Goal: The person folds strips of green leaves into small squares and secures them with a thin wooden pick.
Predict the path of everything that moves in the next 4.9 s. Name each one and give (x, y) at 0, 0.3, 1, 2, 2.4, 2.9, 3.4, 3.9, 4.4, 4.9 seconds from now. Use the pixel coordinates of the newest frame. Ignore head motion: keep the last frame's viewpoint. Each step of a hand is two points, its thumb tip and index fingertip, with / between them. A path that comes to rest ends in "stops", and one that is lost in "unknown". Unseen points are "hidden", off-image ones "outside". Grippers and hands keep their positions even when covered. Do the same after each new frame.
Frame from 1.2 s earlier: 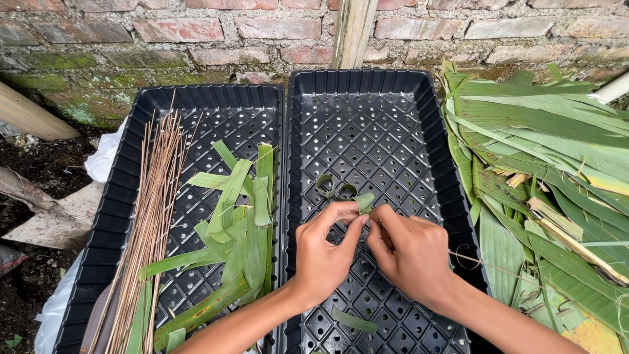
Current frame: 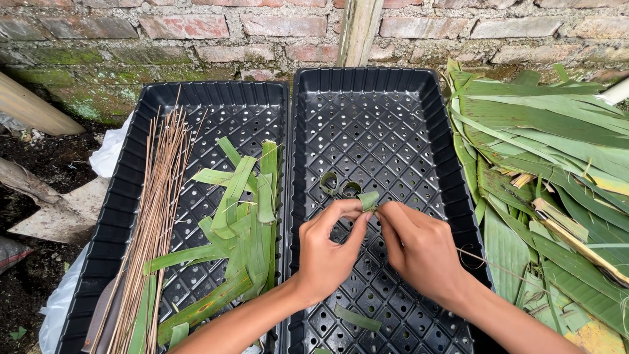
small rolled green leaf ring: (369, 201) (369, 205) (368, 203) (375, 214) (378, 222) (382, 218) (382, 221) (384, 224) (378, 220) (365, 207)
thin wooden pick: (464, 253) (460, 252) (456, 247) (477, 257) (482, 268) (479, 258) (478, 261) (479, 266) (484, 266) hidden
left hand: (366, 216)/(368, 203) (366, 219)/(367, 206) (363, 217)/(369, 207) (368, 214)/(377, 210) (371, 219)/(383, 216) (376, 225)/(387, 213) (378, 228)/(387, 219) (378, 226)/(386, 225) (371, 223)/(379, 222) (354, 216)/(364, 211)
right hand: (382, 216)/(388, 228) (381, 218)/(386, 231) (380, 218)/(382, 230) (391, 223)/(390, 225) (392, 229)/(390, 235) (396, 225)/(393, 230) (394, 229)/(391, 233) (393, 225)/(393, 242) (400, 229)/(392, 238) (418, 227)/(417, 231)

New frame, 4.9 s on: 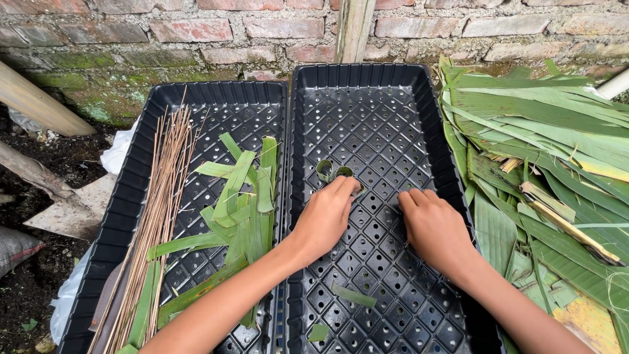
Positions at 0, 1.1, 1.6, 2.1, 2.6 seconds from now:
left hand: (348, 197)/(357, 192) (331, 206)/(329, 209) (330, 205)/(329, 209) (332, 214)/(331, 185) (333, 214)/(331, 187)
right hand: (409, 209)/(409, 213) (398, 213)/(402, 198) (393, 215)/(395, 195) (380, 220)/(382, 189) (379, 221)/(380, 191)

